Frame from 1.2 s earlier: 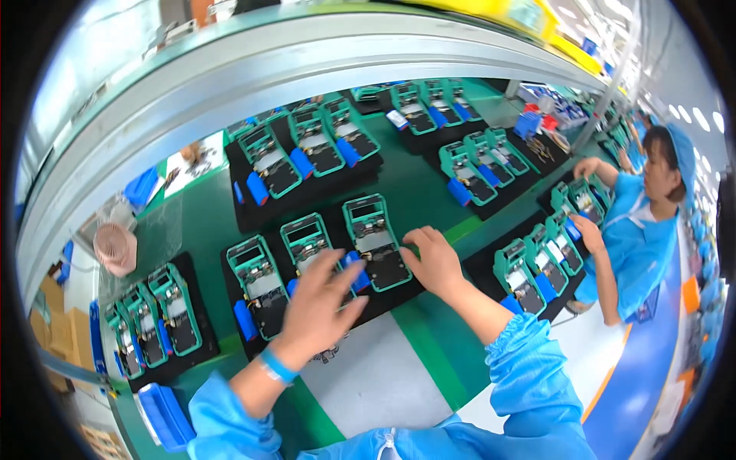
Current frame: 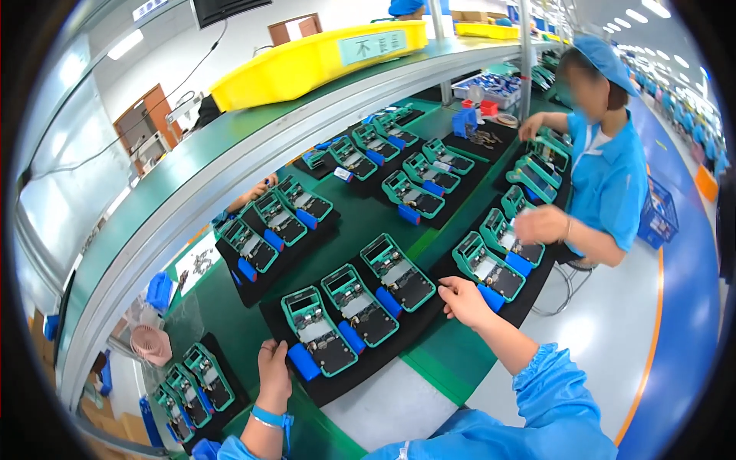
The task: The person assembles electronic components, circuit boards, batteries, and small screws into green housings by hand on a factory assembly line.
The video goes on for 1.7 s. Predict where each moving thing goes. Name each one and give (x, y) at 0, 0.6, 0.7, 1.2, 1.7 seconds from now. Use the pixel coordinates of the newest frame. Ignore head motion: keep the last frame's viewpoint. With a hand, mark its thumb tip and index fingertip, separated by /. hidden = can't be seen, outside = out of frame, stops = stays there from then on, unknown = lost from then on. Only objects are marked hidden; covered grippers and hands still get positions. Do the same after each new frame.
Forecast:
black foam tray with three green housings and blue batteries: (358, 310) (369, 287) (363, 298) (436, 305) (445, 311)
left hand: (283, 342)/(282, 342) (290, 324)/(289, 322) (284, 329)/(282, 327) (375, 363)/(368, 354) (388, 369)/(382, 358)
right hand: (439, 290)/(438, 284) (445, 259)/(444, 250) (444, 277)/(442, 266) (513, 277)/(511, 272) (518, 279)/(516, 275)

